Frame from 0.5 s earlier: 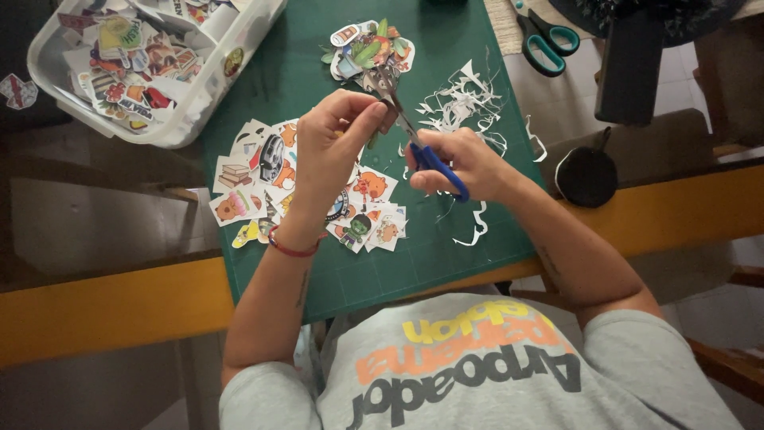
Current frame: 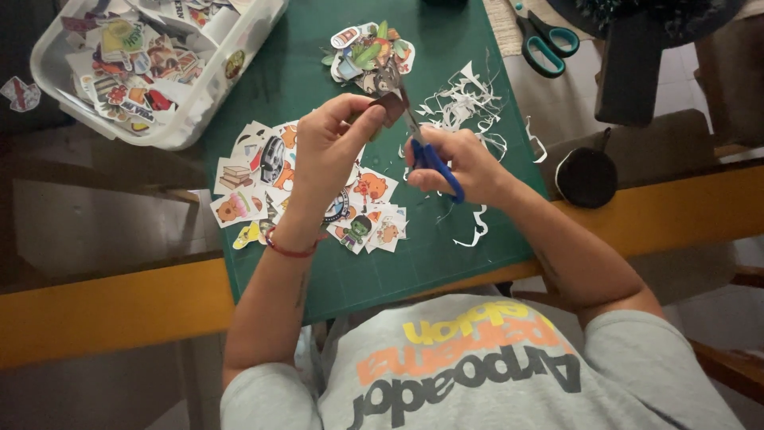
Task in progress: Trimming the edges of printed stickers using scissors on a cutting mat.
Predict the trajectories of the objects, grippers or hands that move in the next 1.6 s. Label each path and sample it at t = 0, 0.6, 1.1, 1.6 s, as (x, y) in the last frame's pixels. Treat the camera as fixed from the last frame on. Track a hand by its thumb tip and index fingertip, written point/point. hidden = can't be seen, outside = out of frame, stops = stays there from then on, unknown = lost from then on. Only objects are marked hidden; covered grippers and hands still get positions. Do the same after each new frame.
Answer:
small dark brown sticker: (390, 109) (388, 116) (392, 124) (392, 127)
right hand: (404, 180)/(410, 168) (407, 181)/(414, 169) (412, 185)/(419, 171) (417, 185)/(428, 172)

